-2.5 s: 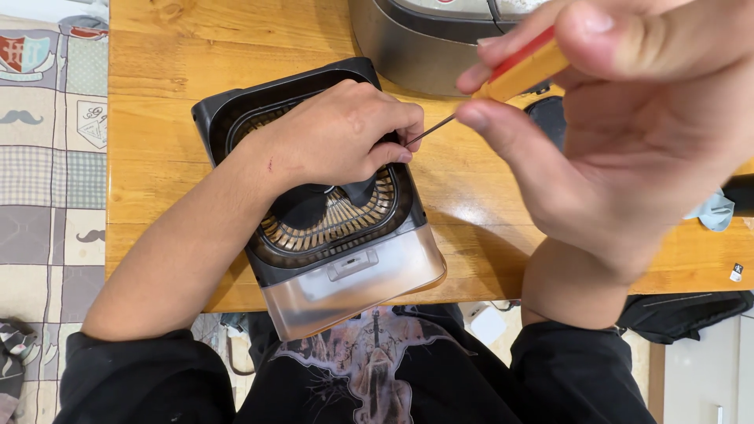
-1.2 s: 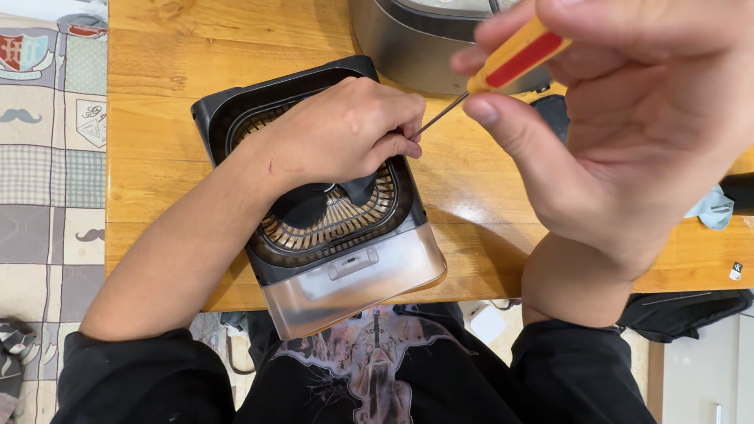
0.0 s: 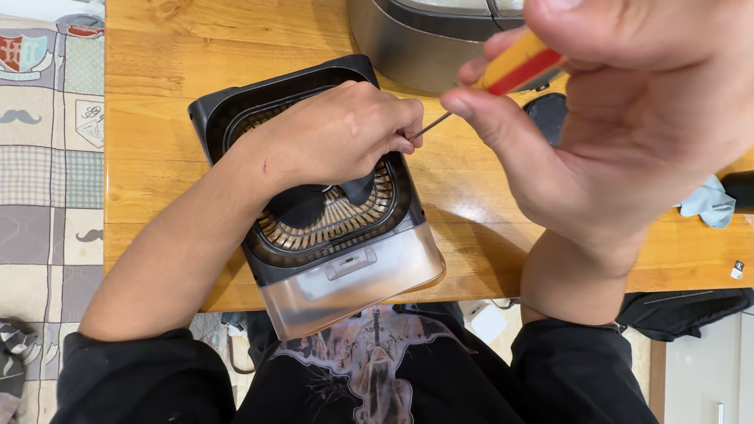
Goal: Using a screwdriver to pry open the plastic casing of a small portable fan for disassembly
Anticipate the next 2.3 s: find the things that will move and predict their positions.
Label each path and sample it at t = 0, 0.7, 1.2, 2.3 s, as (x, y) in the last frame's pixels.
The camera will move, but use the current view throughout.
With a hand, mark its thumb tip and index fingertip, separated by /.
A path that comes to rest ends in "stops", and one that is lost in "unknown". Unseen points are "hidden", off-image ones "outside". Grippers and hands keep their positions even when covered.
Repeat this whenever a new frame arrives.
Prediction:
black portable fan with translucent tank: (318, 199) (317, 198) (317, 197) (333, 229)
long screwdriver with red and yellow handle: (474, 95) (481, 92) (488, 93) (530, 43)
left hand: (400, 143)/(403, 147) (412, 152)/(398, 147) (412, 150)/(399, 145) (408, 154)/(399, 102)
right hand: (444, 80)/(555, 7) (467, 70)/(570, 9) (482, 69)/(577, 17) (536, 2)/outside

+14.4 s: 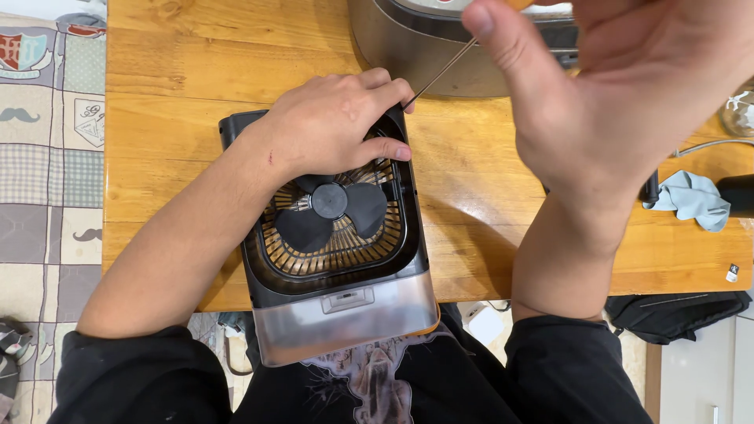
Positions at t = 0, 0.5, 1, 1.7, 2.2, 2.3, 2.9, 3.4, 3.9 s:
black portable fan with translucent tank: (333, 228) (334, 229) (326, 229) (289, 186) stops
long screwdriver with red and yellow handle: hidden hidden (490, 38) (545, 69) (522, 74) (515, 75) (476, 85) stops
left hand: (411, 155)/(399, 112) (412, 154)/(400, 113) (383, 142)/(385, 99) (378, 178)/(378, 120) (406, 207)/(384, 151) stops

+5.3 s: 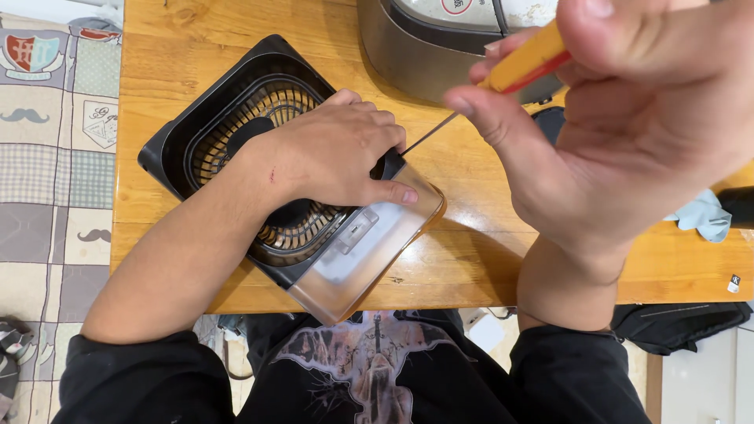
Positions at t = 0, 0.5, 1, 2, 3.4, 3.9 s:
long screwdriver with red and yellow handle: (479, 94) (490, 83) (489, 92) (486, 104) (471, 109) (479, 93)
right hand: (447, 84)/(583, 15) (471, 78)/(602, 19) (459, 84)/(593, 15) (479, 96)/(603, 29) (451, 89)/(576, 25) (472, 81)/(596, 24)

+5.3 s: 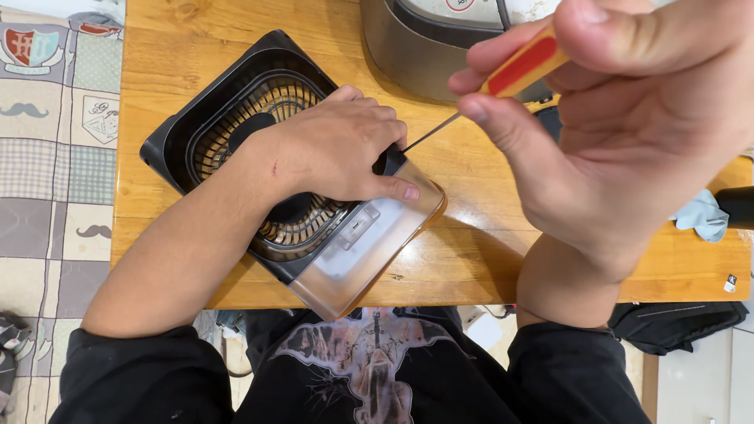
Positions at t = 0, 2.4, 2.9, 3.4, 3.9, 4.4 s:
black portable fan with translucent tank: (298, 181) (272, 209) (352, 229) (347, 205) stops
long screwdriver with red and yellow handle: (481, 97) hidden hidden (644, 90) (594, 60) (575, 56)
left hand: (420, 200)/(392, 155) (402, 330)/(405, 227) (333, 417)/(331, 387) (377, 320)/(342, 313) (477, 182)/(452, 136) (473, 175)/(445, 136)

